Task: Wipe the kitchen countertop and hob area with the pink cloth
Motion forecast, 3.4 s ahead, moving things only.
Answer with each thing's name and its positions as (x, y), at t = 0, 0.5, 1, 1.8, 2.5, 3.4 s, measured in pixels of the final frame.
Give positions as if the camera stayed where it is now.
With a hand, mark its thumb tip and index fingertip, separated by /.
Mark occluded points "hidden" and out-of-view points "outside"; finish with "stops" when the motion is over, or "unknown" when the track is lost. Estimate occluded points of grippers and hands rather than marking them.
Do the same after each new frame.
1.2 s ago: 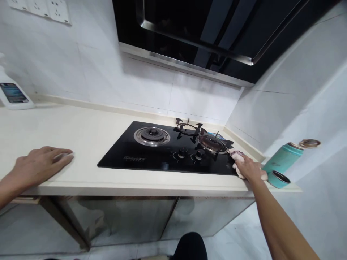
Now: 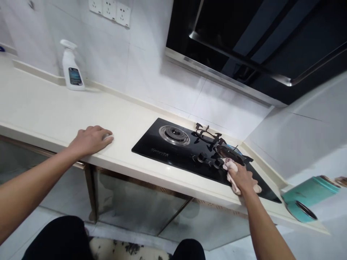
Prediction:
pink cloth: (237, 178) (231, 187) (155, 173) (152, 176) (152, 176) (157, 154)
left hand: (112, 136)/(111, 135) (113, 138)/(112, 136) (112, 140)/(112, 138) (102, 166)/(105, 156) stops
right hand: (232, 167)/(234, 163) (226, 183)/(229, 180) (146, 173)/(149, 166) (144, 178)/(143, 168) (145, 180)/(144, 169) (148, 156)/(152, 143)

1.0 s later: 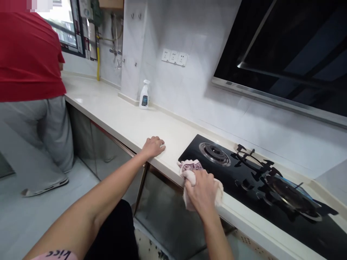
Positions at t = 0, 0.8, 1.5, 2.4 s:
pink cloth: (197, 183) (194, 184) (194, 185) (201, 165)
left hand: (164, 146)/(163, 145) (158, 165)/(160, 158) stops
right hand: (189, 181)/(192, 175) (187, 185)/(187, 175) (188, 187)/(188, 176) (193, 165)/(197, 155)

